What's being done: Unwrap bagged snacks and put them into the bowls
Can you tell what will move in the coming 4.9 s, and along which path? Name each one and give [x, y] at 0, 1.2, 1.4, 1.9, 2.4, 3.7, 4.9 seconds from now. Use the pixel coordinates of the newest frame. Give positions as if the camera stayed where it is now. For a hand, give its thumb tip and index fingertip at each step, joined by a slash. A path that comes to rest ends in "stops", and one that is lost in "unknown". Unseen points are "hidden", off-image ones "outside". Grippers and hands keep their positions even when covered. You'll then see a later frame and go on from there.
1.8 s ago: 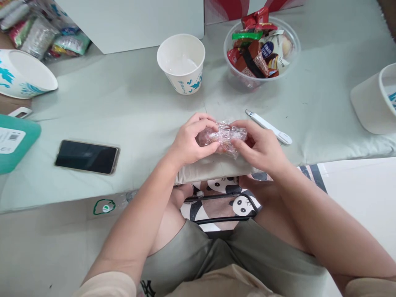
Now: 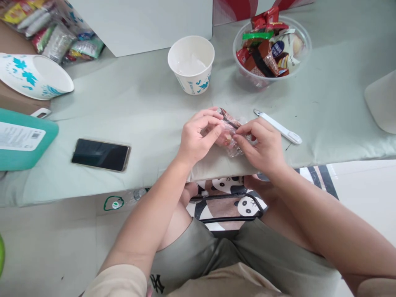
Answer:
clear plastic wrap: [231, 136] [212, 129] [213, 130] [208, 129] [227, 132] [217, 153] [210, 144]
bunch of pink and brown snack packets: [228, 130] [226, 130] [226, 130] [222, 133] [224, 133] [226, 142] [221, 140]
left hand: [225, 125]/[222, 129] [183, 114]/[177, 104] [180, 119]/[176, 115] [188, 118]/[188, 110] [199, 125]/[198, 132] [186, 127]/[181, 133] [180, 119]/[182, 112]
right hand: [236, 135]/[236, 138] [257, 130]/[254, 126] [261, 130]/[254, 131] [248, 144]/[247, 146] [267, 129]/[259, 129] [258, 141]/[266, 154] [227, 154]/[225, 127]

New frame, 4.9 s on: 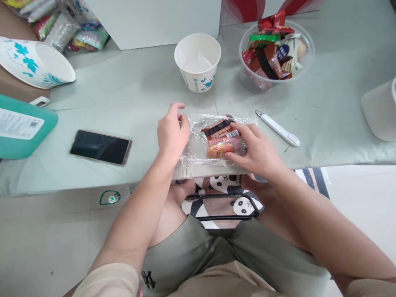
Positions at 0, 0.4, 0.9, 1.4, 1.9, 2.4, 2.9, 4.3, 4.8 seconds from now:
clear plastic wrap: [213, 140] [217, 140] [241, 127] stops
bunch of pink and brown snack packets: [223, 139] [224, 138] [226, 139] [228, 143] [229, 145] [277, 120] hidden [298, 18] [288, 34]
left hand: [184, 115]/[186, 108] [206, 129]/[213, 124] [221, 149]/[216, 129] [221, 149]/[216, 130] [224, 157]/[212, 125] [214, 165]/[212, 125] [212, 161]/[213, 124] [212, 157]/[214, 124] [212, 157]/[214, 123]
right hand: [227, 152]/[228, 126] [226, 153]/[231, 130] [224, 154]/[234, 116] [224, 154]/[234, 134] [225, 156]/[229, 135] [254, 138]/[278, 115] unknown

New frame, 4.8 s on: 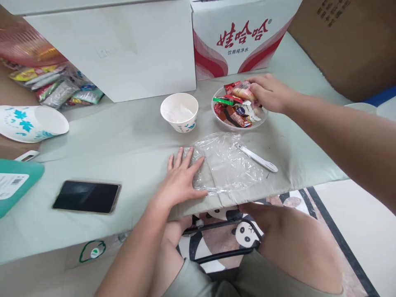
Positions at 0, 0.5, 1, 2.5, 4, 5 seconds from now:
clear plastic wrap: [227, 163] [227, 163] [206, 176] [196, 183] [196, 182] [204, 187]
left hand: [204, 192]/[202, 158] [208, 194]/[202, 160] [186, 166]/[179, 150] [173, 155]/[174, 160] [170, 155]/[164, 157] [175, 174]/[171, 175]
right hand: [249, 87]/[244, 85] [273, 127]/[273, 115] [226, 182]/[216, 180] [232, 175]/[224, 172] [225, 169]/[229, 150] [224, 160]/[226, 156]

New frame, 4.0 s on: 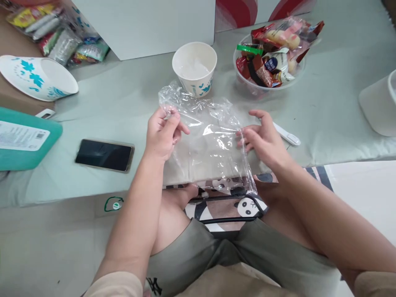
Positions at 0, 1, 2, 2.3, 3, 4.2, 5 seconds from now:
clear plastic wrap: [209, 142] [214, 149] [208, 134] [217, 139] [215, 129] [221, 137] [225, 129]
left hand: [182, 109]/[175, 114] [187, 131]/[182, 134] [152, 96]/[153, 114] [152, 96]/[154, 106] [177, 129]/[174, 119] [186, 134]/[173, 103] [191, 136]/[191, 121]
right hand: [239, 134]/[245, 115] [238, 126]/[241, 122] [249, 122]/[257, 102] [269, 113]/[269, 109] [260, 126]/[258, 120] [255, 125]/[261, 112] [261, 120]/[264, 112]

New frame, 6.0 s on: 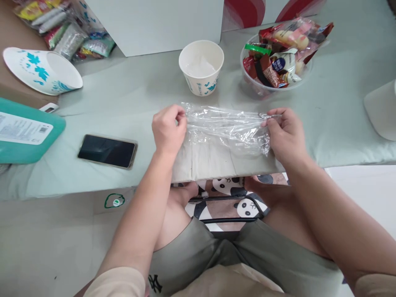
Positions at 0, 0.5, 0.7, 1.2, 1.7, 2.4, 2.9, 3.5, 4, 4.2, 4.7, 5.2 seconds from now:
clear plastic wrap: [227, 130] [230, 131] [229, 130] [228, 130] [220, 139] [226, 128] [220, 133] [258, 139] [236, 107] [243, 111] [237, 146] [232, 130]
left hand: [178, 119]/[183, 117] [193, 123]/[197, 123] [187, 124]/[190, 126] [186, 126]/[183, 129] [181, 108]/[178, 115] [190, 112]/[180, 97] [184, 115]/[179, 112] [233, 140]/[227, 141] [218, 119]/[213, 123] [221, 120]/[213, 123] [211, 123]/[214, 127] [223, 125]/[215, 100]
right hand: [266, 121]/[267, 115] [266, 119]/[266, 117] [267, 119]/[267, 117] [266, 119]/[266, 119] [259, 126]/[259, 117] [268, 116]/[273, 107] [253, 135]/[262, 109] [298, 121]/[276, 106] [239, 124]/[237, 118] [235, 130]/[239, 127] [253, 130]/[251, 134] [248, 124]/[252, 106]

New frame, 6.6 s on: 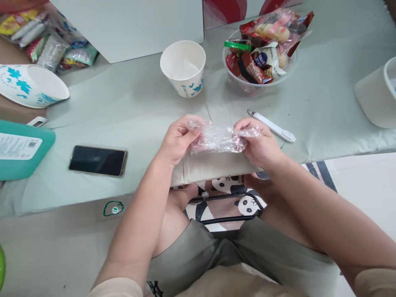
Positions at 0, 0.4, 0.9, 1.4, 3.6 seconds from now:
clear plastic wrap: [220, 139] [214, 143] [214, 157] [220, 148] [189, 65]
left hand: [208, 130]/[202, 127] [202, 134]/[198, 136] [214, 146]/[207, 109] [218, 138]/[217, 132] [194, 71]/[185, 47]
right hand: [233, 132]/[234, 131] [227, 139]/[234, 151] [213, 157]/[212, 146] [223, 141]/[223, 137] [249, 93]/[249, 72]

